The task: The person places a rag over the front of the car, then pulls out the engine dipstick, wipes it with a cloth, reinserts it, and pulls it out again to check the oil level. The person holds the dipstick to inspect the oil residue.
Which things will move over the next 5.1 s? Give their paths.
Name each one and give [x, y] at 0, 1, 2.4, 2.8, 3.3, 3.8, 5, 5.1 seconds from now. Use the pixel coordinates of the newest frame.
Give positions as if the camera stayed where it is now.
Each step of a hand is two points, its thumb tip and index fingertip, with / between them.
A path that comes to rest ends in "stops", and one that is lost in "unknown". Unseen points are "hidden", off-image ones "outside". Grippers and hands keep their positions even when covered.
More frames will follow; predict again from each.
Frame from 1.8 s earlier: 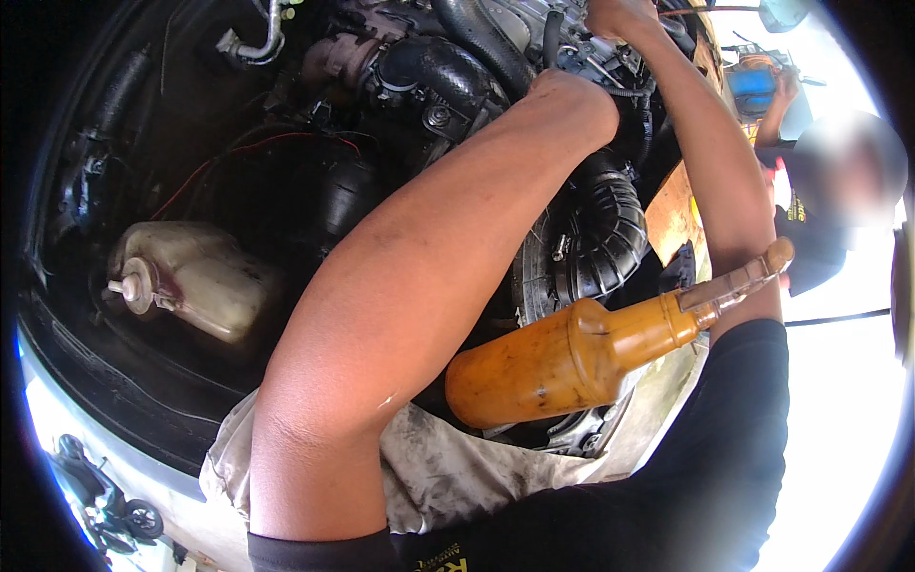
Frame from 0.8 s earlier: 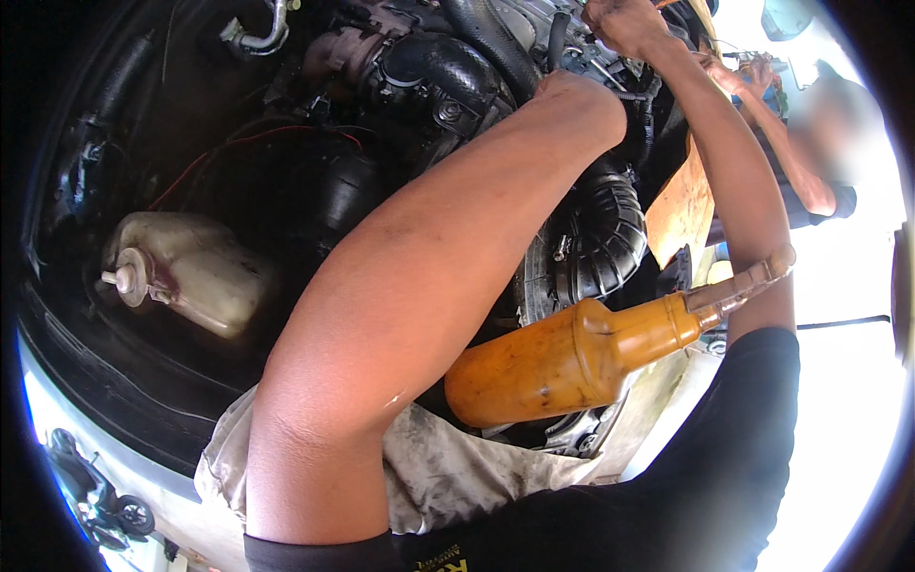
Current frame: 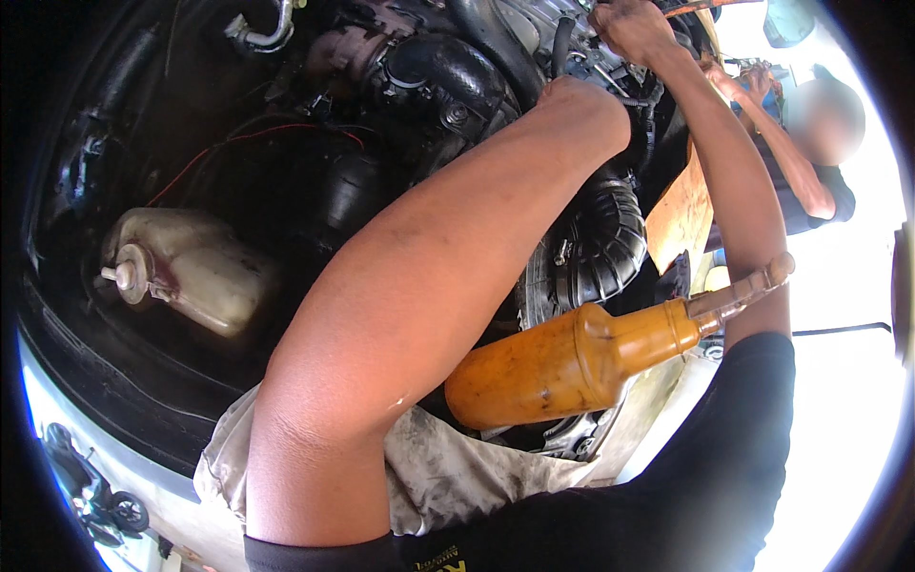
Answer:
thin orange metal strip (dipstick): [692, 7] [700, 15] [701, 13] [712, 52] [715, 48] [712, 42] hidden hidden
right hand: [616, 21]/[625, 21] [615, 32]/[610, 23] [617, 31]/[625, 26] [610, 17]/[616, 8] [614, 24]/[619, 8] [607, 21]/[612, 15] [613, 40]/[618, 42] [599, 29]/[607, 32]

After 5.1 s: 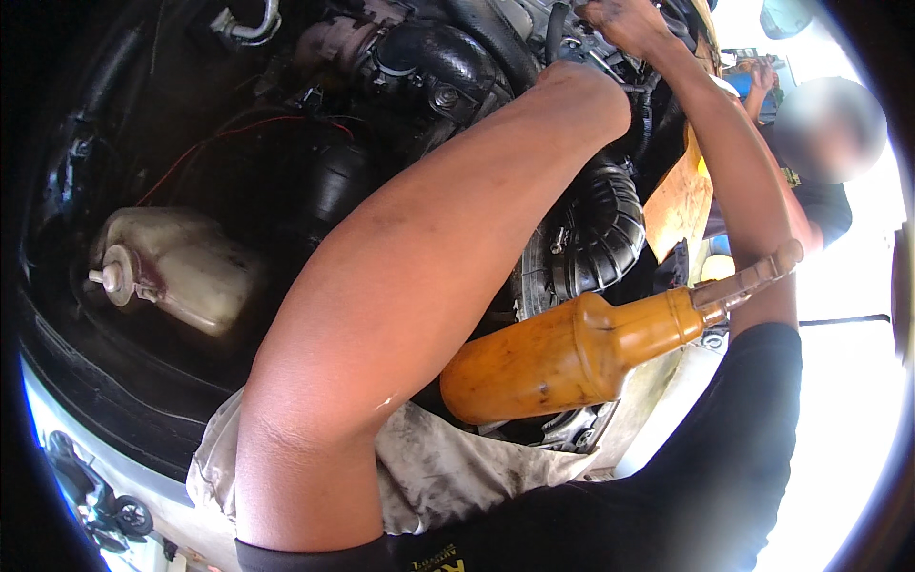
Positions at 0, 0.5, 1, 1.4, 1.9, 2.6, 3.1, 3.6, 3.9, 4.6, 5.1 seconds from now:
thin orange metal strip (dipstick): hidden hidden [707, 23] [705, 28] [691, 45] [693, 73] [693, 76] [696, 82] [692, 63] [697, 85] [702, 91]
right hand: [593, 16]/[601, 19] [610, 18]/[613, 19] [615, 31]/outside [603, 31]/[592, 13] [593, 30]/[596, 24] [610, 26]/[621, 26] [598, 18]/[607, 18] [605, 15]/[614, 18] [608, 16]/[618, 19] [605, 17]/[610, 18] [609, 19]/[624, 24]

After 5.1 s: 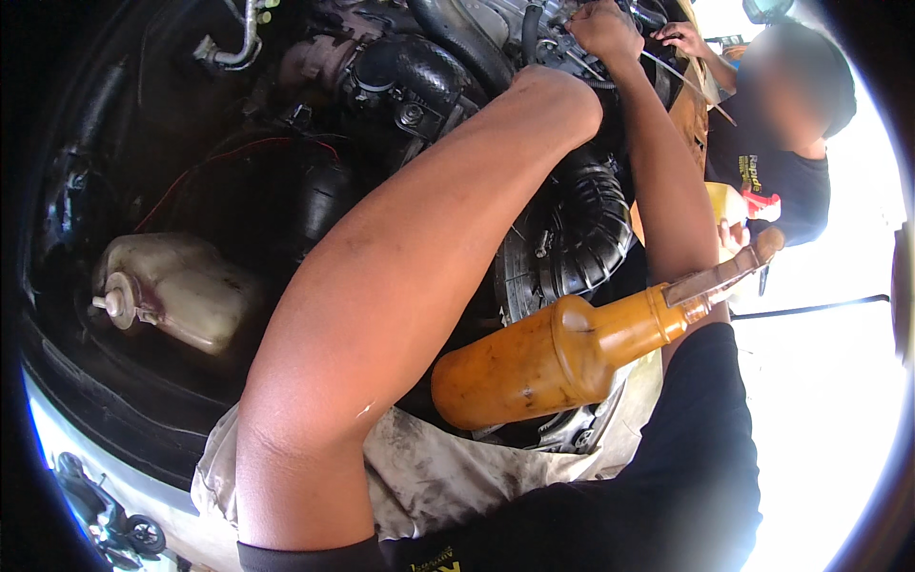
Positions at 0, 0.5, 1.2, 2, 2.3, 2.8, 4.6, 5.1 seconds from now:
thin orange metal strip (dipstick): [678, 74] [662, 68] [667, 53] [676, 22] [679, 11] [688, 11] [658, 4] [673, 5]
right hand: [577, 12]/[592, 14] [567, 4]/[583, 7] [571, 5]/[587, 6] [568, 11]/outside [566, 8]/outside [580, 6]/outside [565, 4]/[578, 7] [562, 8]/outside

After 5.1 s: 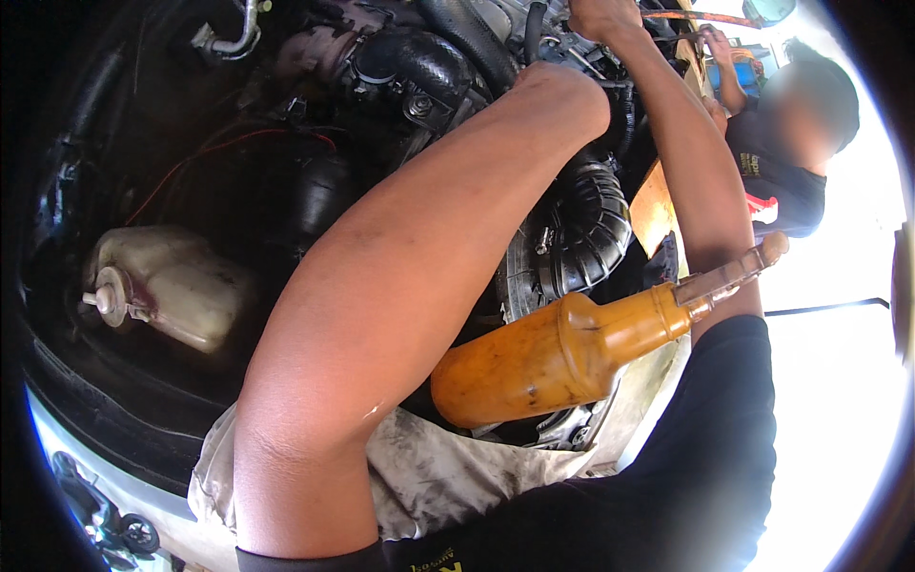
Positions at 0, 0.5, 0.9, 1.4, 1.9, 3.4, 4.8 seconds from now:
thin orange metal strip (dipstick): [689, 16] [691, 11] [650, 74] [684, 181] [613, 293] outside [587, 559]
dirty white rag: [423, 470] [423, 470] [423, 470] [423, 470] [423, 470] [441, 547] outside
left hand: [549, 134]/[554, 121] [550, 133]/[555, 124] [555, 132]/[557, 126] [538, 133]/[542, 128] [563, 109]/[571, 109] outside/[361, 563] [579, 564]/[573, 549]
right hand: [579, 12]/outside [577, 5]/outside [657, 85]/[655, 68] [670, 200]/[676, 176] [647, 201]/[631, 178] [537, 465]/[551, 454] outside/[559, 570]

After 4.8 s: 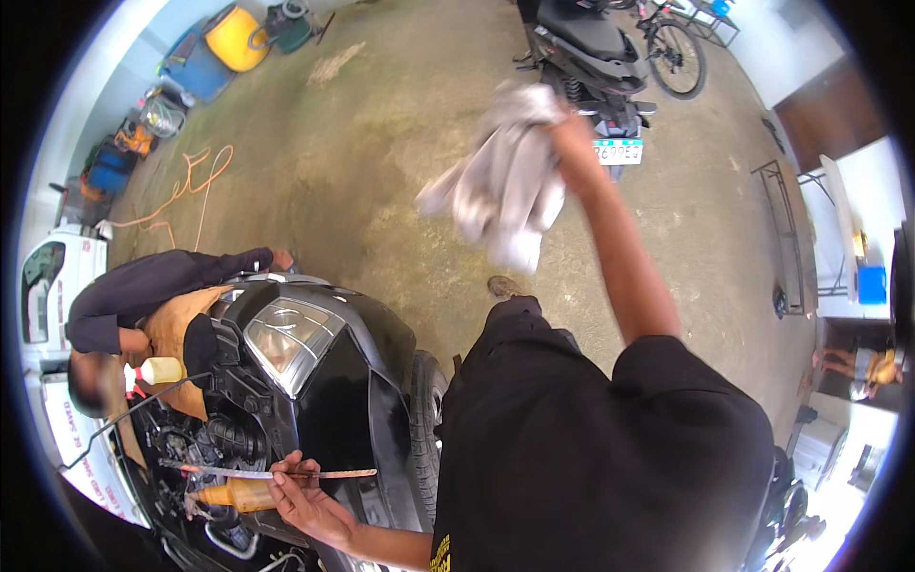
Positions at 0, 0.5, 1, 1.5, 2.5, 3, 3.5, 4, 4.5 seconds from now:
thin orange metal strip (dipstick): [267, 473] [304, 344] [307, 303] [297, 276] [201, 356] [224, 383] [234, 441] [267, 544] outside
dirty white rag: [503, 174] [608, 39] [598, 61] stops
dark navy cloth: [202, 347] [202, 347] [202, 347] [201, 361] [205, 416] [239, 446] [311, 558] outside outside
left hand: [274, 477]/[281, 462] [299, 341]/[311, 336] [332, 297]/[334, 284] [204, 332]/[197, 335] [195, 462]/[173, 442] [238, 504]/[207, 478] outside outside outside
right hand: [535, 124]/[531, 108] [631, 52]/[631, 52] [366, 265]/[358, 278] [326, 284]/[332, 296] [237, 331]/[239, 341] [264, 358]/[262, 365] [263, 412]/[245, 419] [291, 541]/[268, 531] outside

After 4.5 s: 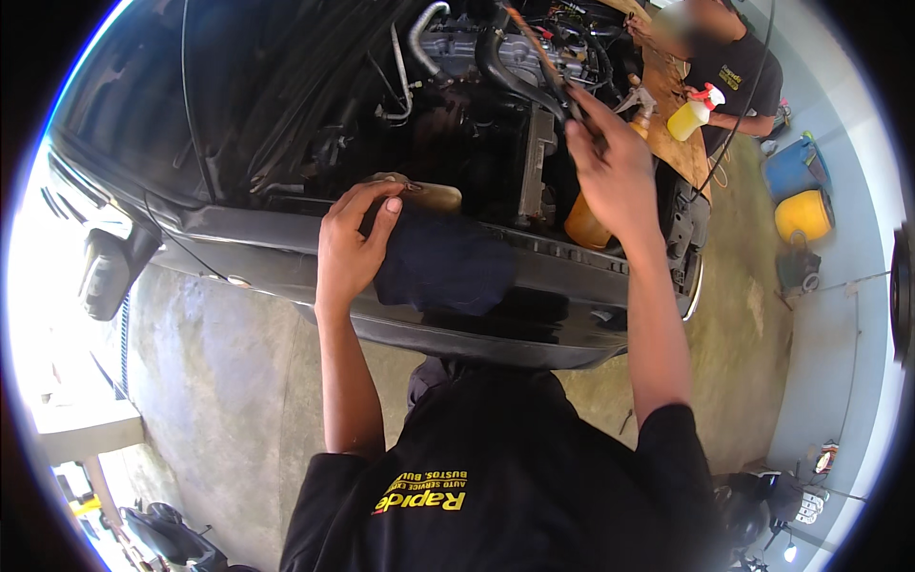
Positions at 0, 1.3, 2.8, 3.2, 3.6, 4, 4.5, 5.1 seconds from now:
thin orange metal strip (dipstick): [560, 89] [657, 205] [667, 218] [662, 208] [671, 221] [667, 201] [675, 217] [706, 228]
dark navy cloth: [445, 262] [422, 251] stops
left hand: [398, 199]/[399, 186] [702, 143]/[705, 138] [627, 144]/[617, 126] [636, 152]/[654, 137] [649, 144]/[656, 143] [640, 150]/[661, 152] [639, 151]/[658, 153] [670, 163]/[673, 147]
right hand: [577, 126]/[579, 91] [661, 200]/[652, 198] [666, 223]/[662, 208] [664, 204]/[661, 190] [672, 221]/[671, 210] [674, 197]/[670, 181] [681, 218]/[674, 202] [704, 240]/[702, 222]

